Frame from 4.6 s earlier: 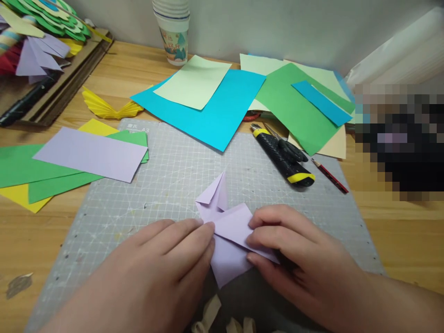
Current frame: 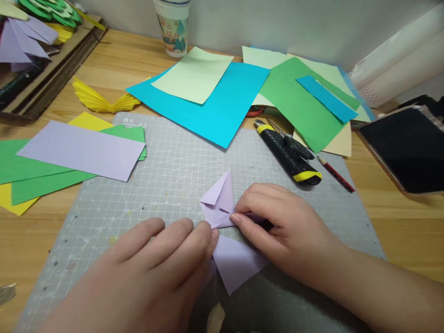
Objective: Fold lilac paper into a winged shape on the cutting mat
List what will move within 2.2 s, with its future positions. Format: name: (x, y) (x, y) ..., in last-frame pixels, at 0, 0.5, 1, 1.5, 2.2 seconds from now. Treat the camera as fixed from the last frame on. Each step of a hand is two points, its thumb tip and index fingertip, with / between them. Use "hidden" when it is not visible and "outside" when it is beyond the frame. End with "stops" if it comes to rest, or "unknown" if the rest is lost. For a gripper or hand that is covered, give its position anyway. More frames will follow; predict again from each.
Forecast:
left hand: (183, 262)/(213, 255) (191, 261)/(213, 249) (194, 269)/(215, 249) (200, 267)/(216, 249) (209, 278)/(219, 246)
right hand: (235, 214)/(239, 227) (236, 213)/(237, 224) (242, 208)/(245, 216) (243, 207)/(247, 217) (241, 264)/(222, 224)

